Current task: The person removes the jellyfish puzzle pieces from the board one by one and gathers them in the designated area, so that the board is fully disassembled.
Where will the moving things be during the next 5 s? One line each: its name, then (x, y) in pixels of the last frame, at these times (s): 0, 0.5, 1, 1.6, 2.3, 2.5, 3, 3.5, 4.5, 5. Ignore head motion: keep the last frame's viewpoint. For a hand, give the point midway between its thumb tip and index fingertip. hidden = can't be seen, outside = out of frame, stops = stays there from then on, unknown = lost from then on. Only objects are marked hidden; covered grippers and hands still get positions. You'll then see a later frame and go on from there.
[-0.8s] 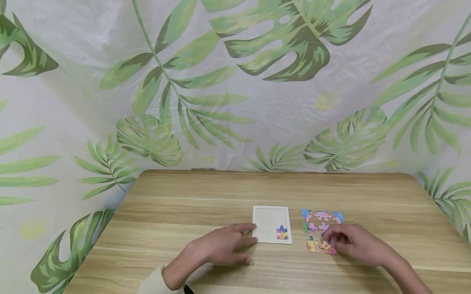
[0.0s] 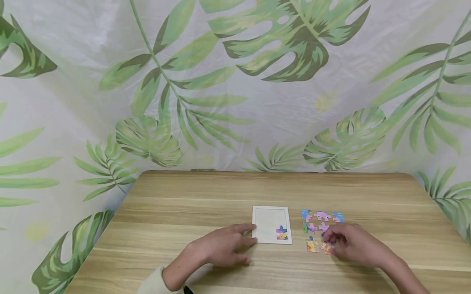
blue and orange corner puzzle piece: (281, 234) (281, 234) (281, 234) (281, 234) (281, 234) (281, 234) (282, 233) (282, 233) (284, 234) (295, 235)
right hand: (318, 246) (316, 246) (305, 238) (290, 232) (272, 225) (272, 228) (271, 230) (271, 231) (276, 230) (287, 230)

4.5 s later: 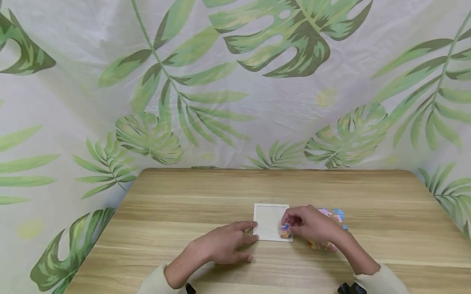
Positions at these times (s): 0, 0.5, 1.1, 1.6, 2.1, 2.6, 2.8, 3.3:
blue and orange corner puzzle piece: (285, 231) (296, 233) (316, 233) (340, 242) (348, 244) stops
right hand: (277, 227) (287, 227) (307, 231) (328, 235) (334, 238) (335, 240) (335, 241) (333, 237)

